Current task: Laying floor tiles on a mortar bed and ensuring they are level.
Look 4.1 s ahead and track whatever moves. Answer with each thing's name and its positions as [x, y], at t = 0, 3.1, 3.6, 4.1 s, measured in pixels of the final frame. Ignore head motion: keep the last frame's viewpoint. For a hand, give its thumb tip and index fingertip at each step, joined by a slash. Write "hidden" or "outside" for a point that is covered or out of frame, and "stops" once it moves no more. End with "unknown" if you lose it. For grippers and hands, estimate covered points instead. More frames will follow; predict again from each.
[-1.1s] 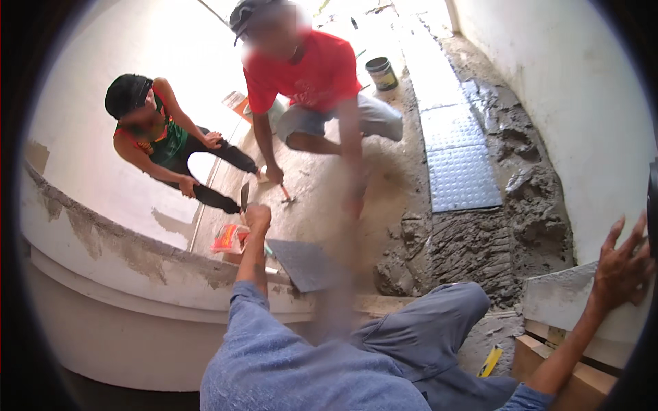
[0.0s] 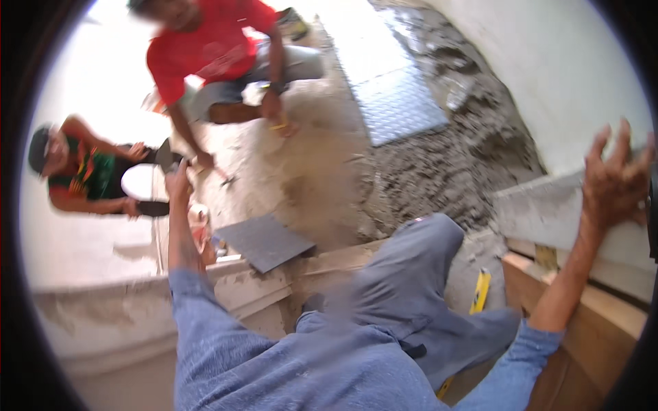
steel trowel with yellow handle: [167, 159] [398, 194] [390, 197] [428, 144]
left hand: [180, 164]/[181, 171] [406, 195]/[399, 207] [397, 200]/[392, 212] [435, 150]/[425, 160]

